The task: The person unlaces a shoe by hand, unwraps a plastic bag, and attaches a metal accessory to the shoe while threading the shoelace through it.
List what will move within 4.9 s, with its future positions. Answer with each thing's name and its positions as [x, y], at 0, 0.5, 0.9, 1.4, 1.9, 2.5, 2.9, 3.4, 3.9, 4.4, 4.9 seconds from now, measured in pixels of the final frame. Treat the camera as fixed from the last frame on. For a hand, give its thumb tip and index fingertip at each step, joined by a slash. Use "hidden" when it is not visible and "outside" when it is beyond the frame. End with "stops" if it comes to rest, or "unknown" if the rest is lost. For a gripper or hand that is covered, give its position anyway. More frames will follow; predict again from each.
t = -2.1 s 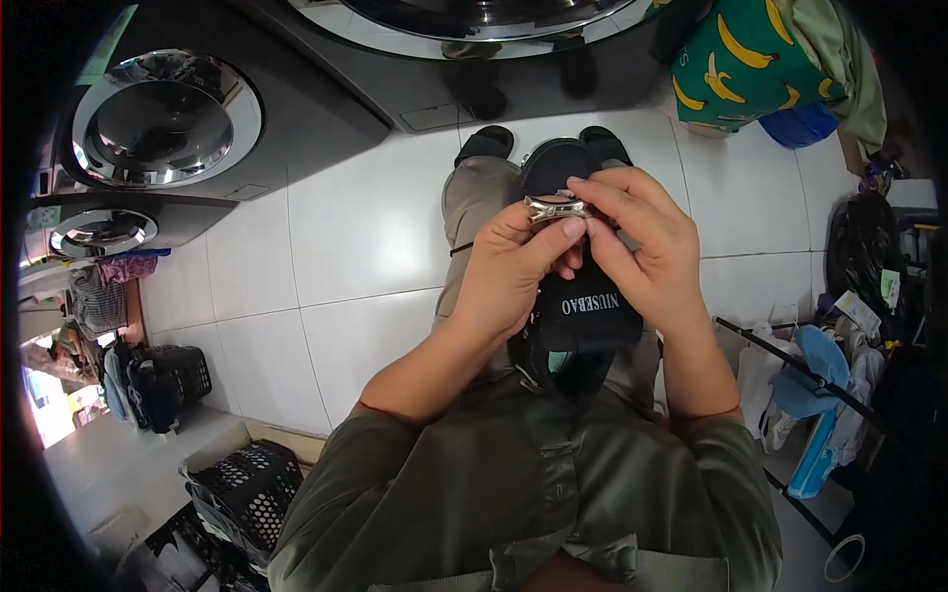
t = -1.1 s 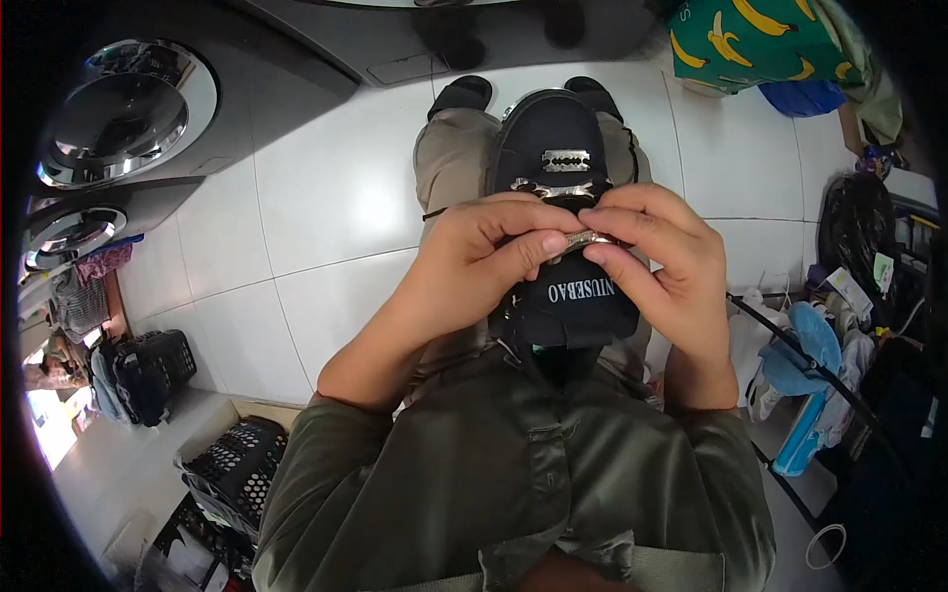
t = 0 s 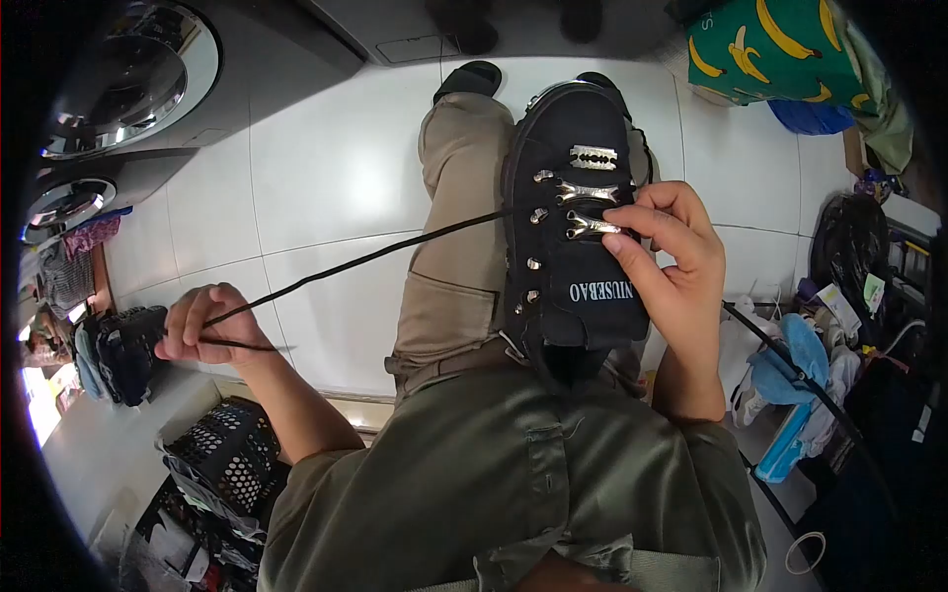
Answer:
black shoelace: [363, 259] [375, 218] [389, 181] [381, 194] [409, 219] [491, 147] [503, 126] [512, 121] [511, 119] [511, 126] [429, 344]
left hand: [161, 356]/[185, 360] [204, 256]/[208, 243] [256, 216]/[258, 205] [257, 212]/[253, 210] [325, 262]/[323, 260] [494, 173]/[488, 164] [523, 176]/[509, 165] [541, 198]/[532, 187] [542, 237]/[547, 200] [537, 235]/[537, 213] [375, 432]/[377, 420]

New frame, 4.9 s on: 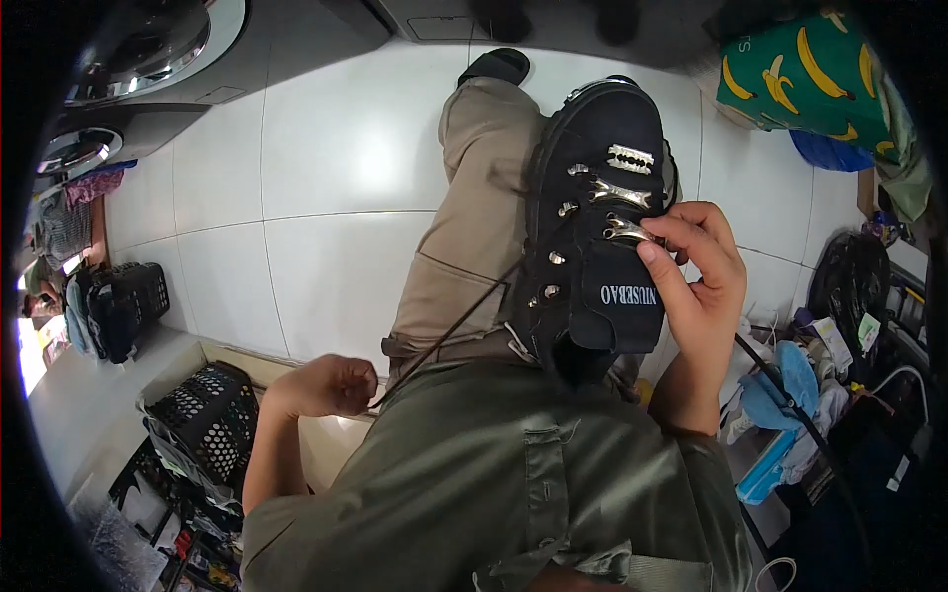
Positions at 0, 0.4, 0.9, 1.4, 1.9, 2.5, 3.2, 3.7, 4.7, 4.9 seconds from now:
black NIUSEBAO shoe: [595, 234] [593, 232] [592, 234] [615, 250] [627, 239] [630, 241] [626, 246] [631, 253] [637, 249] [636, 246]
black shoelace: [449, 333] [441, 331] [454, 294] hidden hidden [655, 188] [649, 196] [622, 260] [687, 191] [681, 177]
silver bone-shaped metal accessory: [627, 228] [627, 230] [625, 230] [640, 234] [604, 213] [639, 160] [640, 179] [642, 183] [639, 283] [640, 281]
left hand: [367, 414]/[370, 403] [338, 419]/[341, 418] [360, 364]/[362, 361] [606, 245]/[630, 218] [575, 216]/[594, 195] [604, 187]/[645, 179] [631, 198]/[637, 182] [630, 199]/[638, 181] [599, 341]/[657, 306] [599, 339]/[661, 305]
right hand: [642, 252]/[651, 228] [642, 252]/[650, 228] [643, 253]/[651, 230] [647, 252]/[658, 223] [683, 225]/[688, 197] [692, 208]/[688, 204] [696, 223]/[690, 221] [686, 328]/[681, 333] [691, 223]/[688, 214] [679, 216]/[681, 205]

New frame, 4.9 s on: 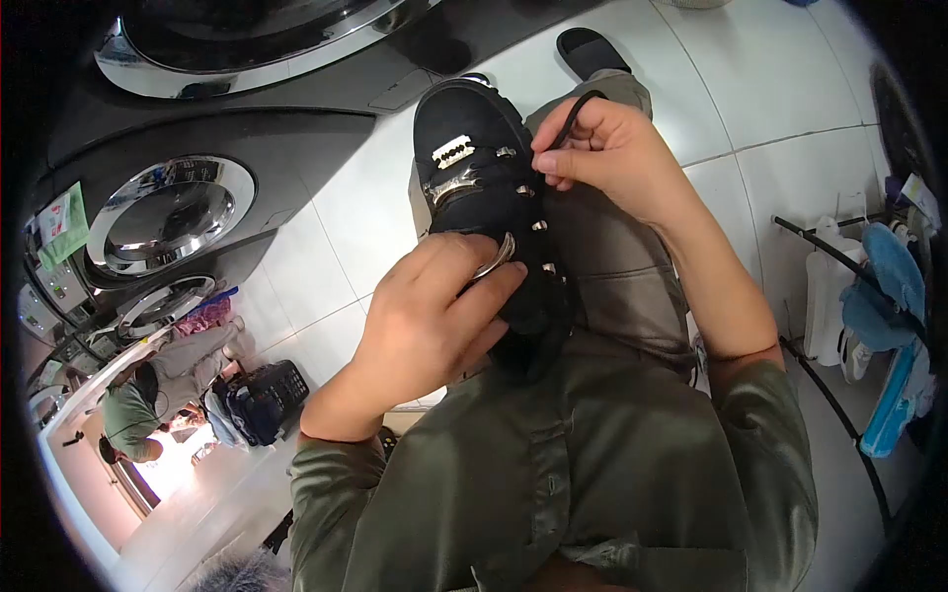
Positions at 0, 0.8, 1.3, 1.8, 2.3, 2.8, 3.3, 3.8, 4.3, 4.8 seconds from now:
black NIUSEBAO shoe: [496, 222] [495, 221] [494, 221] [493, 222] [490, 225] [488, 231] [486, 234] [484, 238] [488, 231] [488, 226]
black shoelace: [575, 111] [537, 101] [554, 113] [542, 106] [523, 106] [573, 148] [608, 127] [595, 291] [715, 269] [396, 321]
silver bone-shaped metal accessory: [496, 256] [488, 257] [482, 258] [478, 252] [475, 250] [434, 228] [439, 231] [445, 234] [502, 274] [398, 215]
right hand: [540, 163]/[537, 150] [520, 180]/[516, 165] [524, 175]/[524, 163] [533, 175]/[527, 166] [518, 180]/[508, 162] [541, 202]/[520, 183] [549, 214]/[535, 200] [717, 423]/[697, 399] [891, 410]/[898, 392] [542, 208]/[538, 174]

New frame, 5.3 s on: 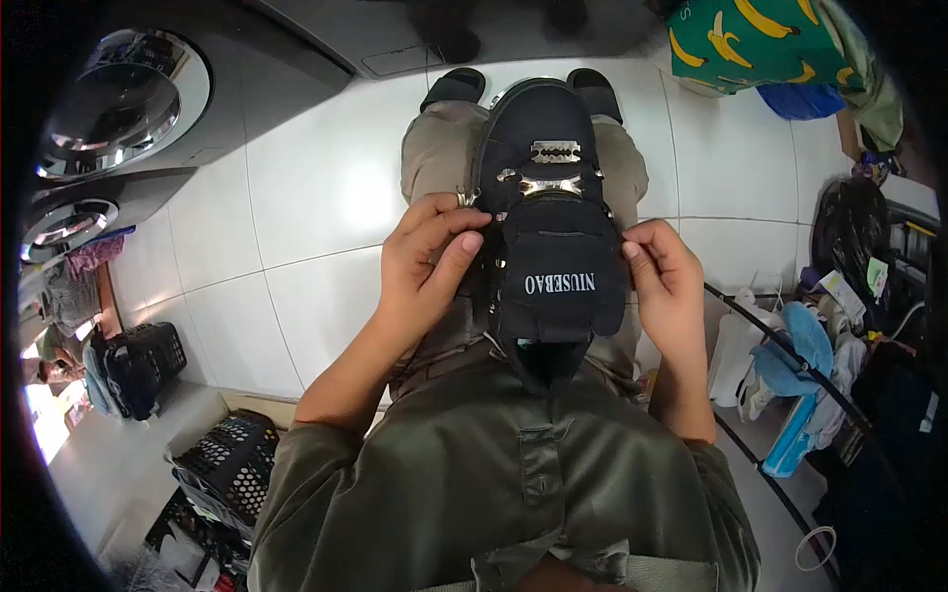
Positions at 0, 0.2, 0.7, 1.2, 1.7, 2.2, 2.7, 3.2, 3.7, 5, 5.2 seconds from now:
black shoelace: [439, 311] [439, 311] [439, 311] [439, 311] [541, 277] [646, 244] [651, 255] [639, 265] [475, 249] [548, 154] [540, 167]
silver bone-shaped metal accessory: [467, 200] [470, 199] [525, 144] [560, 142] [541, 139] [458, 191] [541, 301] [436, 206] [442, 247] [605, 109] [605, 144]
left hand: [482, 246]/[480, 221] [489, 243]/[478, 226] [521, 208]/[528, 174] [543, 195]/[551, 174] [545, 194]/[539, 173] [485, 270]/[474, 228] [525, 347]/[551, 307] [474, 257]/[449, 225] [444, 282]/[441, 279] [580, 180]/[555, 171] [581, 194]/[555, 184]
right hand: [625, 245]/[625, 243] [619, 235]/[616, 231] [619, 236]/[616, 232] [616, 238]/[616, 233] [617, 236]/[616, 231] [616, 226]/[617, 211] [622, 237]/[624, 233] [615, 241]/[615, 236] [626, 246]/[628, 247] [611, 177]/[606, 97] [614, 170]/[621, 101]

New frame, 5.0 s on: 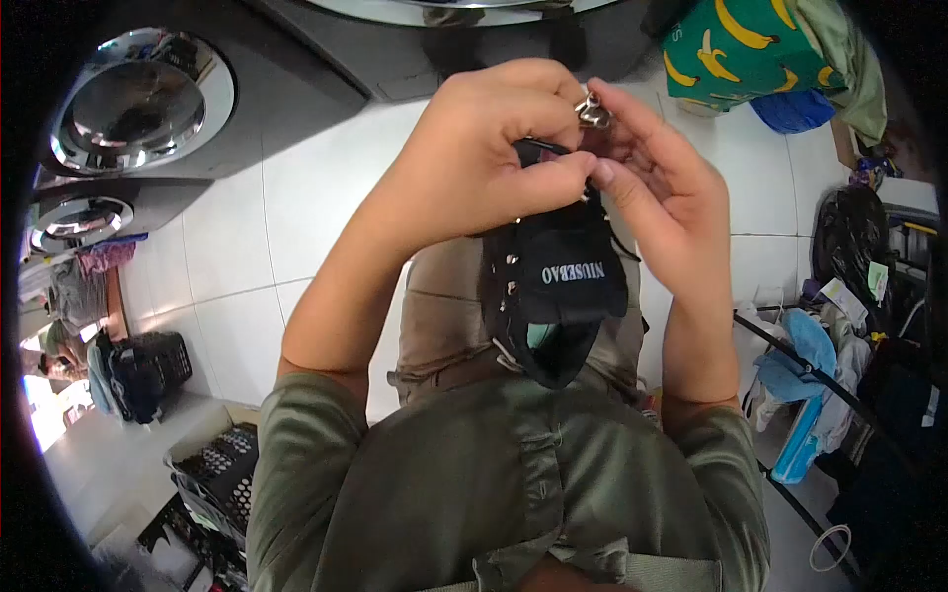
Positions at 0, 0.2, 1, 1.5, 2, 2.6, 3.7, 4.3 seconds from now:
black shoelace: [545, 147] [539, 163] [430, 202] [493, 231] [556, 172] [543, 155] [573, 167] [512, 229]
silver bone-shaped metal accessory: [591, 111] [593, 142] [615, 178] [608, 187] [597, 184] [606, 183] [611, 183] [617, 144]
left hand: [573, 171]/[552, 162] [575, 186]/[553, 177] [440, 107]/[429, 115] [529, 166]/[534, 159] [557, 174]/[561, 170] [530, 159]/[531, 158] [584, 191]/[591, 157] [594, 157]/[592, 145]
right hand: [600, 169]/[592, 102] [602, 163]/[604, 106] [627, 197]/[637, 165] [622, 207]/[634, 176] [618, 208]/[631, 175] [623, 208]/[637, 174] [625, 203]/[635, 175] [595, 162]/[582, 145]

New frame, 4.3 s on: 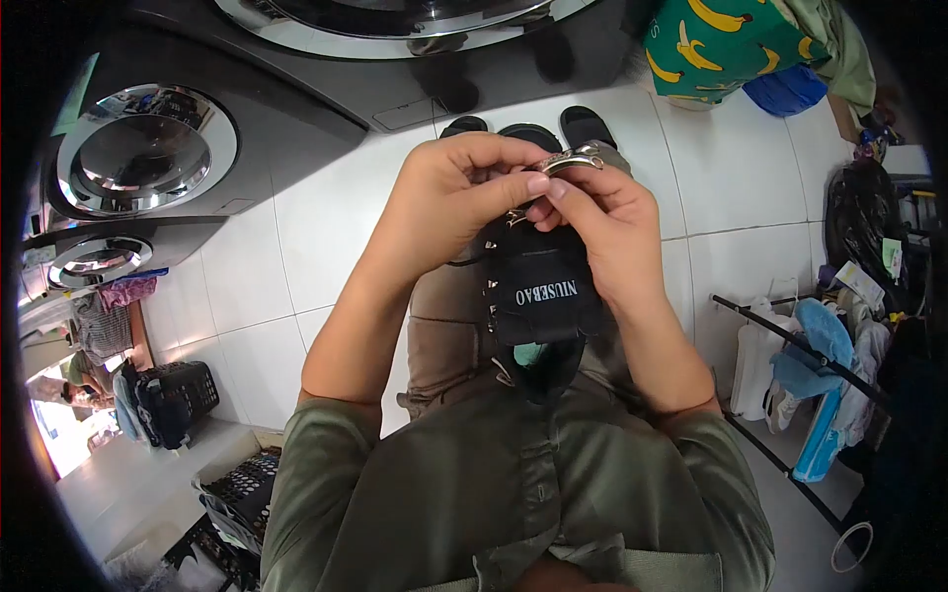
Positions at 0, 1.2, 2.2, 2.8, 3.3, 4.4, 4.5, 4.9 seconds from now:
black shoelace: [471, 260] [606, 259] [544, 194] [545, 190] [680, 202] [615, 265] [597, 252] [650, 252]
silver bone-shaped metal accessory: [572, 161] [520, 157] [539, 179] [544, 174] [548, 212] [547, 235] stops
left hand: [545, 181]/[546, 167] [508, 186]/[513, 165] [528, 214]/[531, 193] [537, 210]/[539, 190] [529, 230]/[529, 208] [519, 249]/[529, 227] stops
right hand: [553, 183]/[540, 167] [613, 178]/[611, 151] [551, 186]/[576, 154] [559, 176]/[570, 142] [868, 205]/[857, 183] [644, 235]/[633, 227] [616, 244]/[605, 247] [715, 264]/[709, 267]

